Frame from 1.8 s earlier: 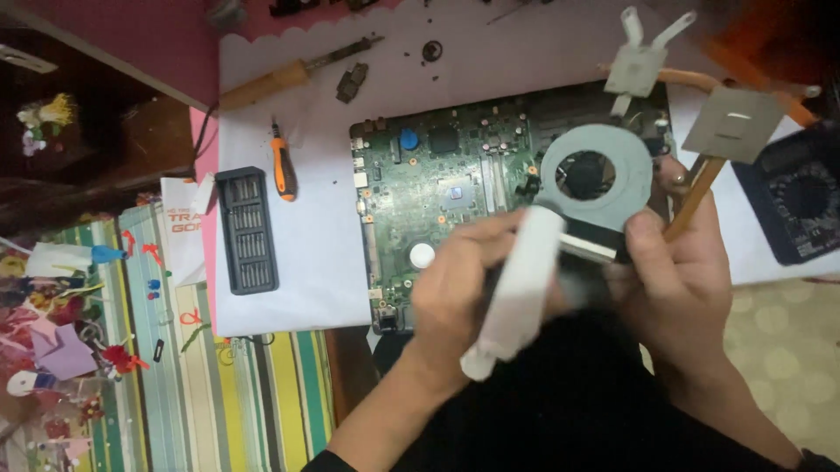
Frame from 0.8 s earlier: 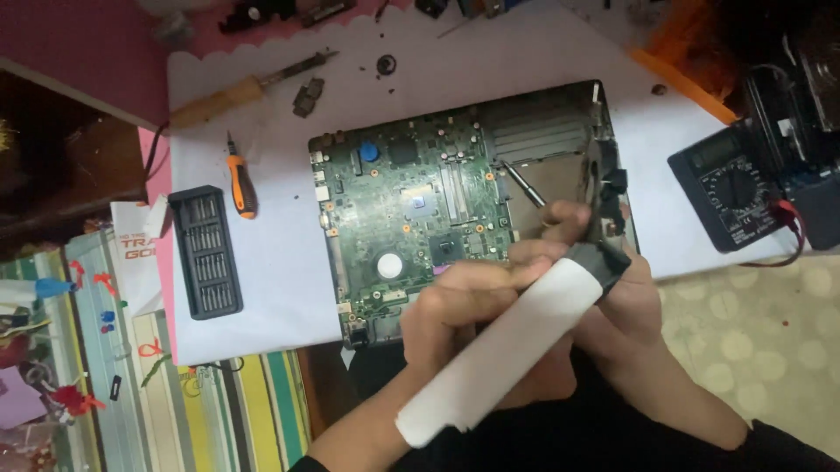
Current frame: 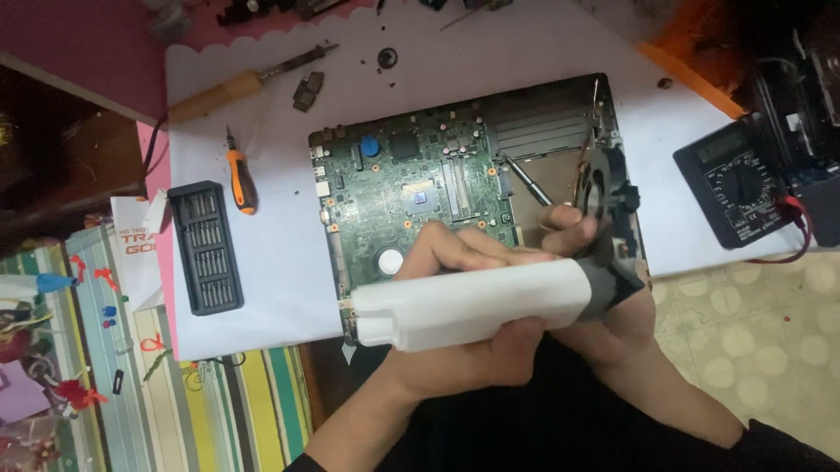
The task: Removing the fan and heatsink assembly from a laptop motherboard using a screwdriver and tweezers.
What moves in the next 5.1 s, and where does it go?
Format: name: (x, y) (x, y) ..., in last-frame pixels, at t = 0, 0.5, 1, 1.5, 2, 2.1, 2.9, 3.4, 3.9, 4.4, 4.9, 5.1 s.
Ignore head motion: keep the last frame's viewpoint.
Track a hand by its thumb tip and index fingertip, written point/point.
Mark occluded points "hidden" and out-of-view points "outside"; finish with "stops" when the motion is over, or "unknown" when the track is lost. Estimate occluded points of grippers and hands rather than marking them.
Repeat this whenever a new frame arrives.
white cleaning brush: (486, 303) (483, 297) (474, 310) (474, 302) (479, 299) (483, 300) (474, 303) (476, 305) (424, 299) (447, 346) (460, 353) (416, 322)
fan and heatsink assembly: (606, 203) (606, 201) (617, 231) (664, 226) (665, 223) (669, 223) (665, 218) (636, 240) (585, 218) (598, 188) (545, 256) (538, 263)
left hand: (538, 318)/(490, 270) (535, 314)/(493, 277) (505, 337)/(472, 293) (504, 318)/(472, 297) (515, 311)/(480, 291) (519, 319)/(484, 293) (506, 321)/(476, 296) (513, 332)/(472, 302) (460, 316)/(422, 298) (472, 374)/(442, 336) (482, 341)/(452, 294) (450, 276)/(422, 260)
right hand: (611, 220)/(580, 221) (607, 243)/(577, 220) (591, 229)/(576, 223) (630, 250)/(625, 233) (636, 243)/(626, 232) (648, 260)/(630, 234) (636, 243)/(633, 227) (645, 265)/(608, 245) (590, 244)/(565, 231) (611, 211)/(580, 207) (542, 276)/(538, 232) (538, 292)/(546, 260)

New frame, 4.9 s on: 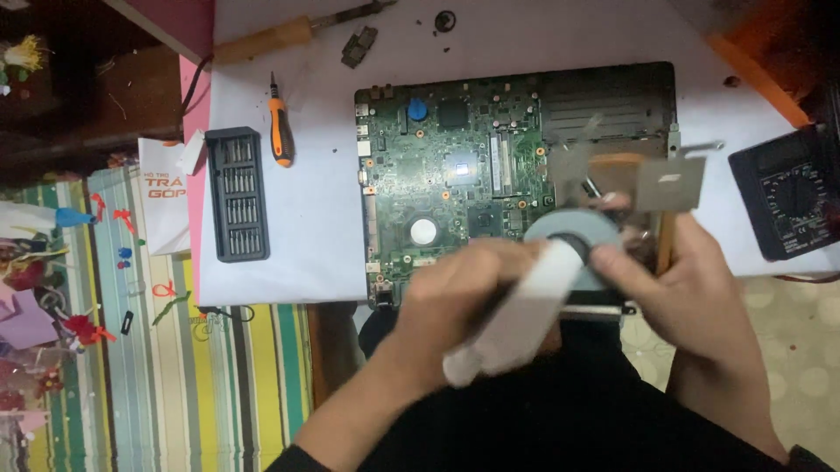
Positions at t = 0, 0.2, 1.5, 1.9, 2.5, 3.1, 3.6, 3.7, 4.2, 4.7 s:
white cleaning brush: (518, 312) (477, 275) (311, 228) (360, 179) (369, 136) (405, 78) (524, 81) (528, 40) (578, 185) (415, 175)
fan and heatsink assembly: (604, 233) (593, 241) hidden (678, 170) (661, 169) (693, 162) (702, 155) stops
left hand: (541, 304)/(519, 251) (516, 234)/(492, 212) (345, 234)/(315, 203) (394, 202)/(366, 172) (392, 174)/(364, 131) (414, 102)/(399, 19) (521, 145)/(514, 89) (511, 108)/(518, 58) (558, 204)/(571, 169) (441, 201)/(425, 166)
right hand: (599, 252)/(599, 209) (589, 270)/(600, 239) unknown

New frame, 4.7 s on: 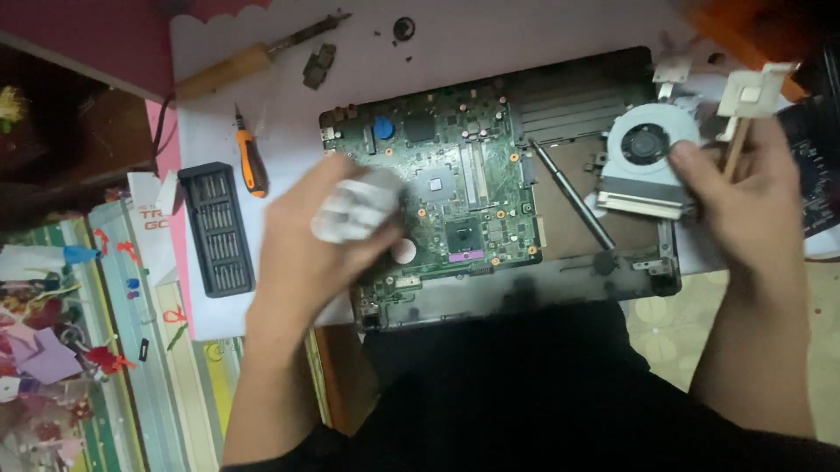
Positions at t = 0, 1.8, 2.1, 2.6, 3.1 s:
white cleaning brush: (360, 207) (255, 233) stops
slim dark metal screwdriver: (572, 195) (566, 188) (581, 166) (541, 210) (533, 218)
left hand: (395, 227)/(370, 197) (343, 221)/(343, 213) (382, 232)/(368, 211) (392, 241)/(383, 227) (388, 240)/(380, 224)
right hand: (669, 150)/(697, 124) (595, 213)/(618, 190) (611, 196)/(609, 199) (596, 205)/(603, 210) (587, 213)/(618, 238)

